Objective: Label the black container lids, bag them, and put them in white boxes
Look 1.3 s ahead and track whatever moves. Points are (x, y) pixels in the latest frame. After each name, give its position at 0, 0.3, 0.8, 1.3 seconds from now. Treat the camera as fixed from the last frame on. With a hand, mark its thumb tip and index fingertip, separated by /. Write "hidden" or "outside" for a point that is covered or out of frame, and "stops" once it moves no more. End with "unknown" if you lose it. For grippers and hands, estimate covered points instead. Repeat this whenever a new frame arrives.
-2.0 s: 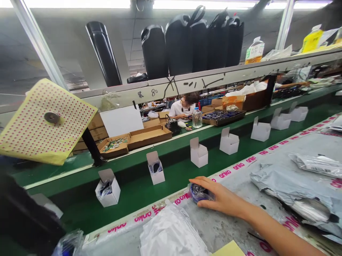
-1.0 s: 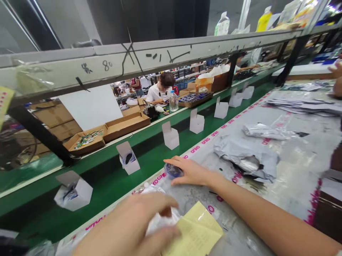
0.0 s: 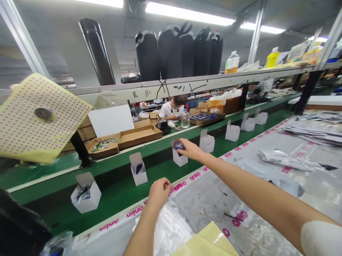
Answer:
black lid in clear bluish plastic bag: (179, 147) (180, 153) (179, 156) (177, 154)
left hand: (168, 186)/(171, 188) (168, 187)/(171, 189) (168, 187)/(170, 187) (162, 172)/(161, 176)
right hand: (178, 150)/(176, 142) (180, 160)/(175, 152) (177, 164)/(174, 155) (165, 200)/(162, 198)

